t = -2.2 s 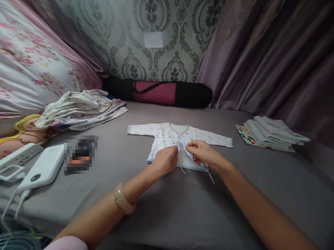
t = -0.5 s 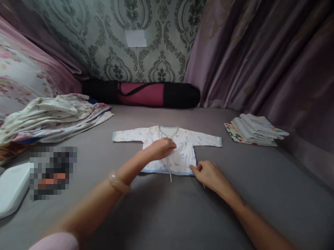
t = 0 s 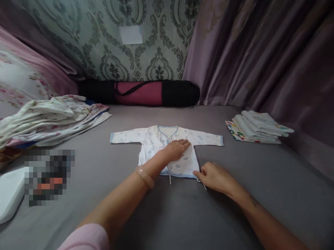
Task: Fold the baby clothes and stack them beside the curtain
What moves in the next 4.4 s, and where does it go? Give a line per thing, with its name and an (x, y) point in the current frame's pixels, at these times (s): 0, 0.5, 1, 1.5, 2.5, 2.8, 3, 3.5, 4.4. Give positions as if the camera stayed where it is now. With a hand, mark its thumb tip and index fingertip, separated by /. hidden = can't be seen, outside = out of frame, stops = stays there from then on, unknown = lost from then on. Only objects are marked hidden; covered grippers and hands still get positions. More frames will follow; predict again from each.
left hand: (182, 150)/(191, 144) (160, 139)/(164, 138) (162, 142)/(165, 140) (165, 143)/(167, 141) (166, 144)/(165, 145) (162, 147)/(163, 144) (160, 148)/(163, 148) (161, 148)/(160, 149) (151, 147)/(151, 147)
right hand: (195, 172)/(205, 181) (170, 137)/(166, 137) (170, 138)/(167, 139) (171, 137)/(169, 136) (173, 137)/(169, 136) (169, 138)/(170, 136) (169, 139)/(168, 140) (170, 137)/(169, 141) (161, 133)/(164, 134)

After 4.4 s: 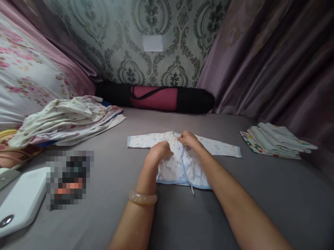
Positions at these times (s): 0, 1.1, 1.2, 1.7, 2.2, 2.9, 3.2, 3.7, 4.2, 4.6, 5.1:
left hand: (170, 155)/(169, 155) (165, 164)/(157, 171) (167, 173)/(156, 181) (161, 179)/(150, 186) (158, 180)/(148, 189) (190, 180)/(189, 176) (190, 177)/(190, 179) (189, 180)/(189, 184) (186, 174)/(192, 167) (187, 177)/(187, 163) (187, 177)/(185, 162)
right hand: (178, 140)/(180, 141) (187, 181)/(184, 175) (187, 180)/(183, 175) (187, 183)/(181, 174) (191, 181)/(185, 181) (196, 167)/(191, 167) (196, 168)/(190, 165) (191, 173)/(184, 169) (191, 185)/(188, 191) (192, 167)/(190, 153) (202, 212)/(192, 185)

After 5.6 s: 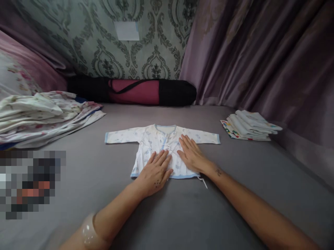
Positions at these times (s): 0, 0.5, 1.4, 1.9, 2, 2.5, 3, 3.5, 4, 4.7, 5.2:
left hand: (172, 170)/(173, 156) (172, 171)/(172, 156) (157, 163)/(150, 150) (152, 175)/(145, 161) (148, 175)/(142, 173) (134, 164)/(128, 172) (135, 173)/(124, 179) (130, 155)/(125, 162) (157, 168)/(164, 167) (163, 169)/(167, 169) (162, 166)/(166, 161)
right hand: (179, 151)/(179, 139) (171, 134)/(175, 128) (145, 137)/(146, 128) (144, 137)/(147, 129) (144, 138)/(147, 129) (147, 136)/(145, 129) (138, 163)/(138, 148) (129, 187)/(135, 164) (174, 152)/(172, 155) (174, 158)/(171, 157) (169, 159)/(166, 148)

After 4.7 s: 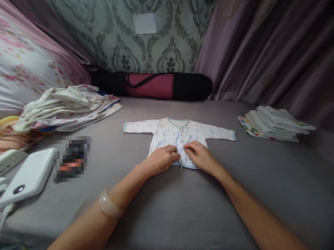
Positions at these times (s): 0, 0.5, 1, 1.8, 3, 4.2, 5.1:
left hand: (177, 159)/(180, 160) (176, 156)/(180, 152) (175, 156)/(179, 152) (177, 136)/(172, 127) (137, 127)/(132, 123) (202, 138)/(199, 124) (202, 139)/(201, 126)
right hand: (187, 150)/(184, 150) (183, 151)/(179, 141) (181, 180)/(175, 161) (183, 134)/(185, 126) (216, 134)/(219, 129) (232, 127)/(232, 127) (205, 108)/(205, 107)

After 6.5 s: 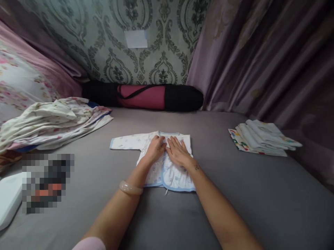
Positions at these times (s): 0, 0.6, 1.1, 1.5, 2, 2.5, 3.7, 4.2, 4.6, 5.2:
left hand: (165, 144)/(166, 139) (165, 144)/(166, 140) (165, 145)/(164, 139) (149, 134)/(147, 130) (120, 142)/(116, 143) (121, 143)/(116, 144) (145, 123)/(143, 123) (148, 123)/(152, 125) (146, 140)/(151, 134) (148, 144)/(152, 135)
right hand: (167, 148)/(168, 139) (177, 143)/(185, 137) (186, 144)/(194, 139) (193, 142)/(192, 139) (168, 146)/(167, 140) (147, 143)/(150, 134) (161, 135)/(160, 132) (172, 134)/(166, 137) (170, 140)/(169, 139) (176, 143)/(179, 137)

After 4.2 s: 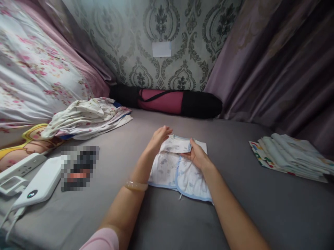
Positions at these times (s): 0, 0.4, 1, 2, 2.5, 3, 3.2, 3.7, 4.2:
left hand: (168, 126)/(171, 128) (163, 142)/(167, 136) (164, 146)/(168, 138) (176, 148)/(171, 139) (176, 148)/(169, 139) (175, 148)/(170, 140) (181, 155)/(188, 148) (186, 156)/(192, 154) (196, 168)/(193, 157)
right hand: (189, 139)/(182, 141) (186, 145)/(185, 143) (192, 149)/(194, 143) (179, 150)/(183, 141) (184, 150)/(195, 144) (194, 156)/(197, 148) (195, 163)/(196, 151) (180, 184)/(185, 164) outside/(163, 242)

